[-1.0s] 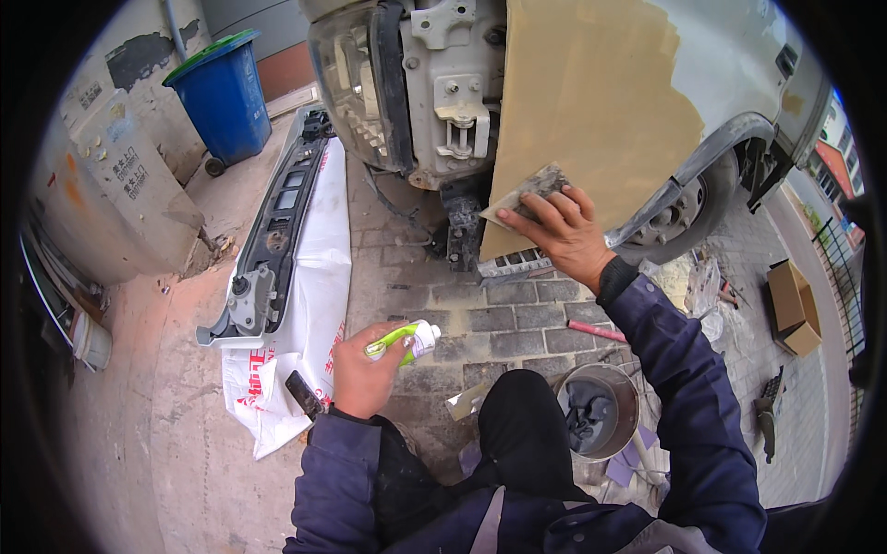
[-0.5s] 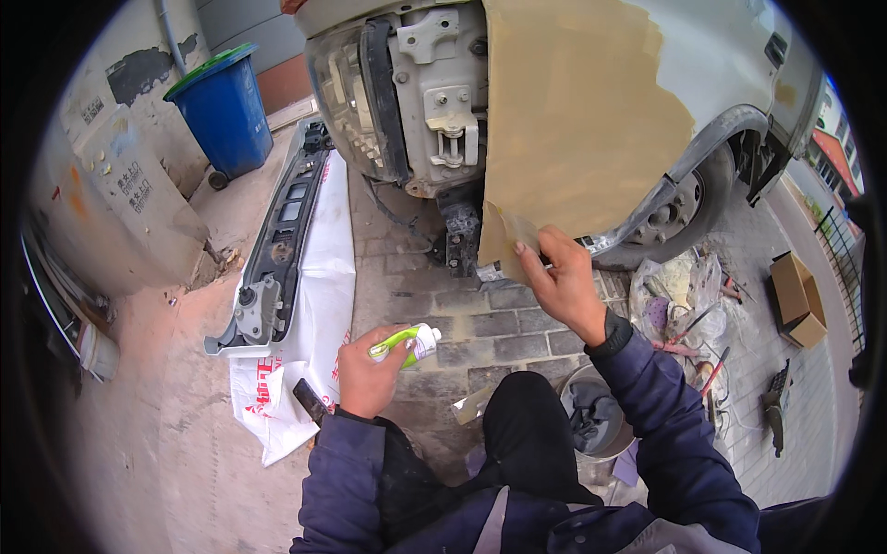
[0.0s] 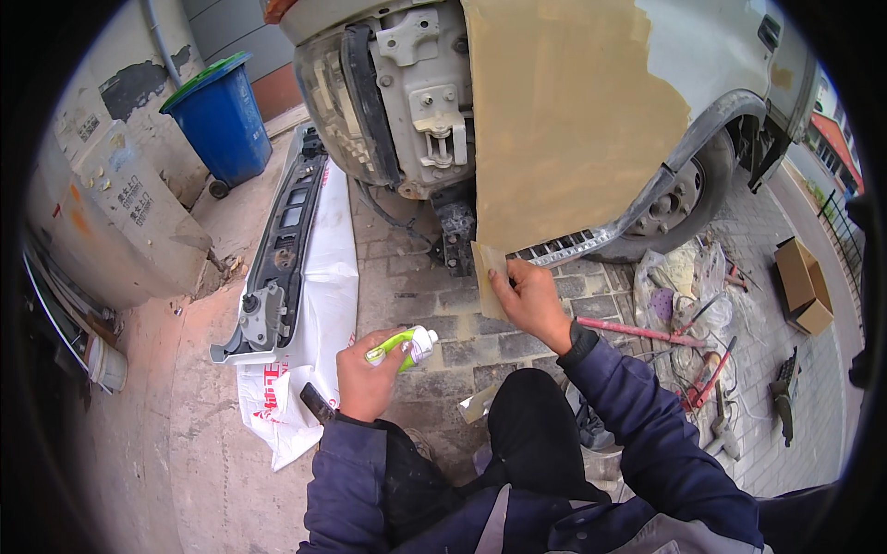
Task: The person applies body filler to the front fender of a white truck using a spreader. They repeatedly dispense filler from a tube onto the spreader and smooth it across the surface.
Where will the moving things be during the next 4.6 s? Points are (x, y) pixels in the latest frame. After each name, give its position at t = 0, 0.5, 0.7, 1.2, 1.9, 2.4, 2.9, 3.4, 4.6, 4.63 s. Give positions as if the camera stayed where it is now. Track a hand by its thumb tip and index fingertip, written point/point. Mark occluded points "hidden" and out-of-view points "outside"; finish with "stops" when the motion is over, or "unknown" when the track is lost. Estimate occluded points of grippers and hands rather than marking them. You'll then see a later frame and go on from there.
flat rectangular filler spreader: (491, 278) (505, 227) (506, 225) (499, 228) (493, 244) (487, 254) (533, 194) (536, 194) (505, 229) (505, 233)
right hand: (493, 269)/(511, 280) (514, 224)/(525, 236) (514, 219)/(516, 232) (509, 223)/(514, 235) (502, 244)/(525, 263) (491, 250)/(513, 268) (536, 207)/(538, 204) (537, 210)/(538, 206) (509, 255)/(487, 232) (508, 258)/(484, 237)

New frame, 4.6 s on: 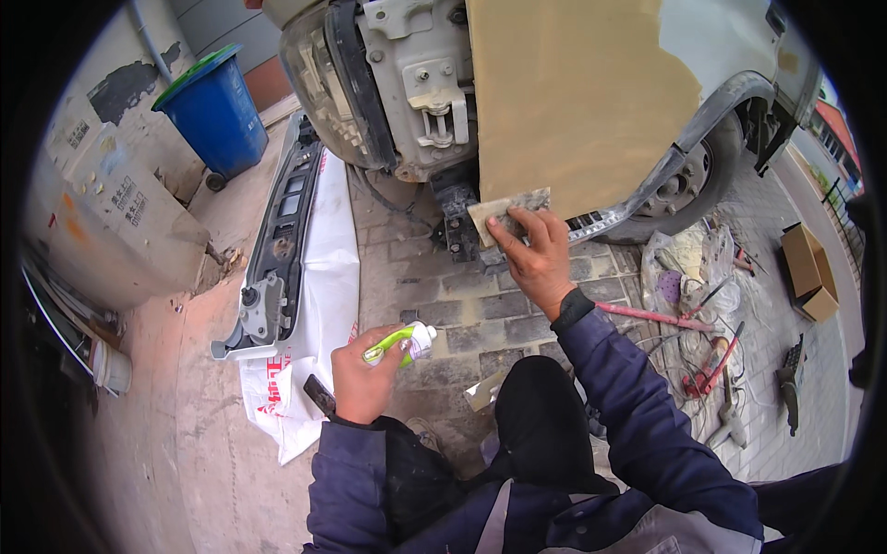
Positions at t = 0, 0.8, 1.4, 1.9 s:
flat rectangular filler spreader: (510, 216) (499, 215) (522, 203) (496, 249)
right hand: (514, 242)/(488, 220) (496, 245)/(477, 222) (526, 236)/(508, 206) (508, 275)/(501, 250)

